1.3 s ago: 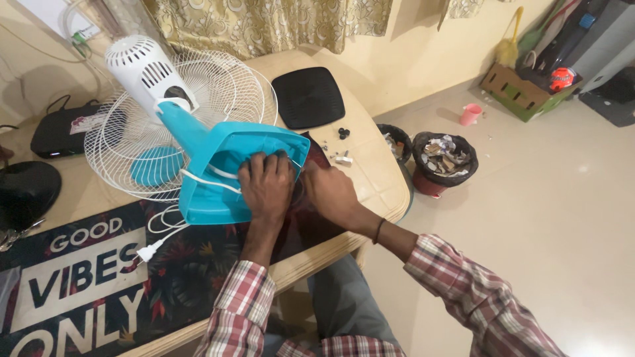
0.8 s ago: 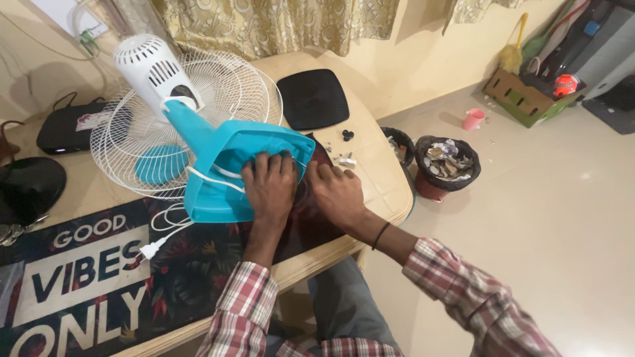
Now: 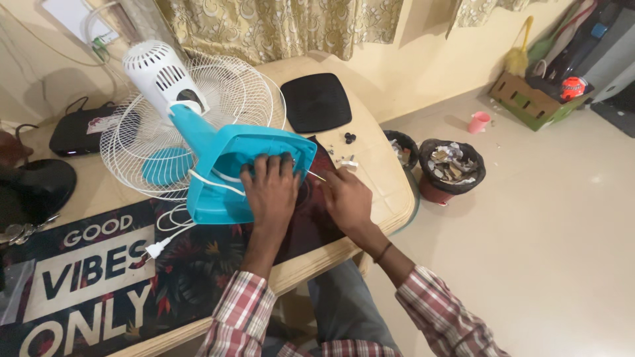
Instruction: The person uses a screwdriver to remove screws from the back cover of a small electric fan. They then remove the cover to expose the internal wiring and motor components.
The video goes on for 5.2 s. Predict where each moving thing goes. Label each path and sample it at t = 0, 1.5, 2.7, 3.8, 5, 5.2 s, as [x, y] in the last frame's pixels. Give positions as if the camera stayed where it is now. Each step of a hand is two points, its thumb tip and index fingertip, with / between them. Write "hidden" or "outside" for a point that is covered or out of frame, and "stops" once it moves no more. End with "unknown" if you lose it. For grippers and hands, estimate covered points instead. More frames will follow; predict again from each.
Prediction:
yellow-handled screwdriver: [323, 179] [314, 183] [312, 171] [327, 200] [311, 180] [311, 180]
left hand: [300, 173]/[288, 154] [284, 166]/[281, 165] [279, 173]/[274, 174] [303, 185]/[300, 177] [284, 177]/[282, 164] [286, 178]/[283, 164]
right hand: [320, 183]/[322, 176] [313, 175]/[302, 174] [319, 181]/[312, 158] [328, 187]/[320, 193] [313, 175]/[297, 174] [314, 173]/[298, 172]

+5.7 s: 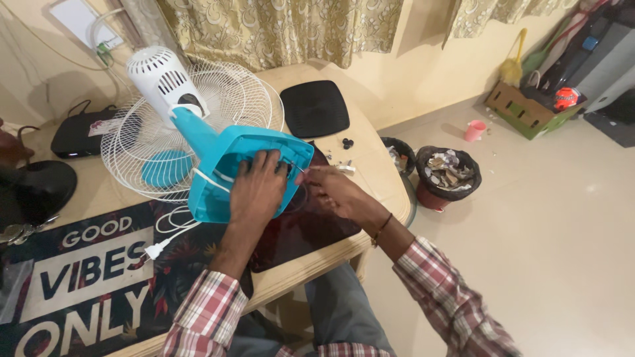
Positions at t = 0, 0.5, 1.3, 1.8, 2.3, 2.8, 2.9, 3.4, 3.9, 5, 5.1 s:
yellow-handled screwdriver: [307, 174] [304, 172] [312, 158] [322, 196] [311, 189] [315, 190] [314, 187] [308, 177] hidden [305, 187] [304, 187]
turquoise and white table fan: [205, 143] [204, 143] [202, 148] [200, 152] [200, 152] [201, 152] [199, 151] [196, 149] [191, 152] [200, 145] [201, 146]
left hand: [280, 178]/[281, 166] [280, 178]/[279, 168] [282, 183]/[281, 167] [280, 240]/[269, 220] [255, 185]/[230, 135] [236, 110]/[259, 134] [233, 109]/[257, 133] [238, 114]/[255, 132] [226, 117]/[246, 132] [278, 137]/[273, 133] [286, 136]/[288, 131]
right hand: [308, 174]/[302, 185] [313, 184]/[311, 165] [324, 169]/[318, 154] [317, 181]/[303, 177] [309, 178]/[297, 181] [308, 175]/[293, 182] [307, 175]/[296, 183] [315, 189]/[307, 162] [315, 181]/[304, 159] [310, 187]/[297, 193] [308, 187]/[295, 193]

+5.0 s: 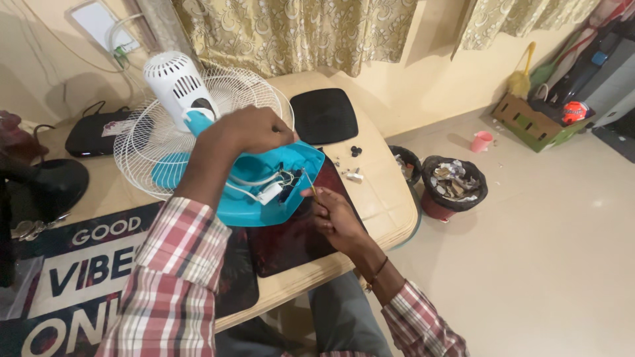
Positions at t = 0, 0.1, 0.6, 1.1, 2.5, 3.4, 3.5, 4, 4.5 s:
left hand: [291, 141]/[285, 137] [299, 139]/[301, 135] [293, 139]/[286, 142] [289, 144]/[290, 142] [314, 208]/[318, 194] [255, 126]/[269, 136] stops
right hand: [320, 191]/[306, 197] [318, 191]/[304, 196] [321, 190]/[307, 196] [324, 184]/[313, 193] [328, 185]/[321, 187] [317, 185]/[314, 198] stops

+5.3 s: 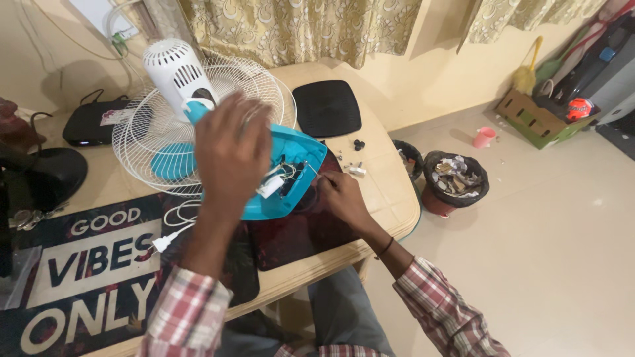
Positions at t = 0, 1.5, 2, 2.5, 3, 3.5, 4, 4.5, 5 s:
yellow-handled screwdriver: [319, 176] hidden [337, 175] [327, 173] [319, 174] [327, 187] [325, 185] [325, 183] [321, 175]
left hand: [265, 129]/[269, 114] [304, 164]/[297, 162] [307, 188]/[298, 165] [288, 193]/[299, 179] [287, 179]/[304, 161] [286, 180]/[303, 159] [292, 177]/[306, 157] stops
right hand: [321, 178]/[315, 183] [322, 176]/[324, 159] [331, 179]/[331, 167] [328, 174]/[321, 173] [327, 179]/[318, 182] [326, 173]/[318, 183] [323, 175]/[316, 185] [322, 175]/[319, 183] [324, 186]/[324, 174]

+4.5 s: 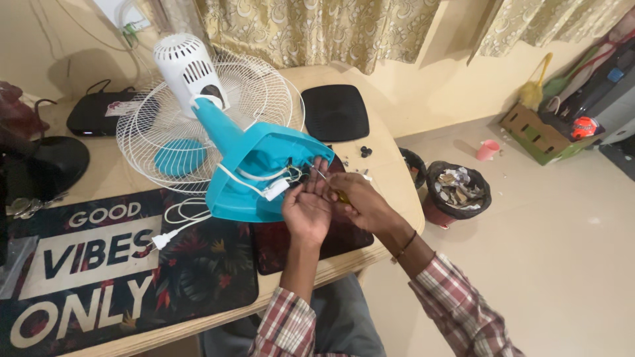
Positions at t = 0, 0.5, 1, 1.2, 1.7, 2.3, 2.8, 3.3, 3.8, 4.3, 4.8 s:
yellow-handled screwdriver: [334, 189] [331, 182] [327, 174] [334, 177] [346, 200] [331, 187] [331, 187] [328, 181] [332, 176] hidden hidden
left hand: [299, 185]/[314, 163] [301, 186]/[314, 163] [300, 182]/[315, 163] [297, 185]/[314, 172] [299, 206]/[301, 194] [299, 211]/[304, 200] [301, 217]/[303, 203] [314, 204]/[322, 188] [307, 191]/[313, 166] [298, 176]/[313, 162] [301, 170]/[311, 161]
right hand: [331, 181]/[328, 190] [333, 193]/[334, 180] [333, 187]/[332, 176] [337, 186]/[340, 180] [347, 190]/[329, 186] [336, 183]/[321, 185] [334, 180]/[318, 183] [332, 178]/[317, 184] [328, 180]/[323, 178] [338, 187]/[331, 163] [345, 187]/[338, 162]

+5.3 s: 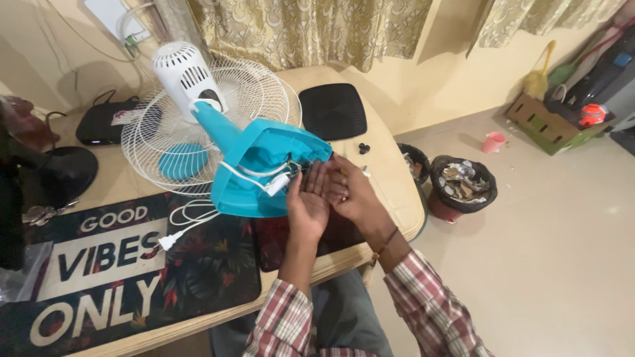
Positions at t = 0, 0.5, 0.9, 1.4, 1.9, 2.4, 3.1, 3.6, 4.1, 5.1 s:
yellow-handled screwdriver: hidden [332, 162] [334, 164] [393, 156] [363, 153] [397, 149] [344, 190] [323, 165] [323, 165] [341, 205]
left hand: [297, 174]/[310, 165] [293, 182]/[308, 170] [289, 196]/[304, 187] [328, 213]/[325, 197] [332, 218]/[330, 202] [333, 220]/[328, 203] [260, 224]/[246, 203] [259, 210]/[243, 189] [261, 215]/[250, 198] [291, 210]/[277, 200]
right hand: [338, 154]/[332, 166] [316, 162]/[318, 174] [318, 167]/[316, 171] [377, 160]/[382, 159] [360, 162]/[360, 158] [388, 156]/[390, 142] [332, 200]/[328, 191] [306, 163]/[311, 167] [306, 163]/[311, 172] [332, 211]/[335, 202]

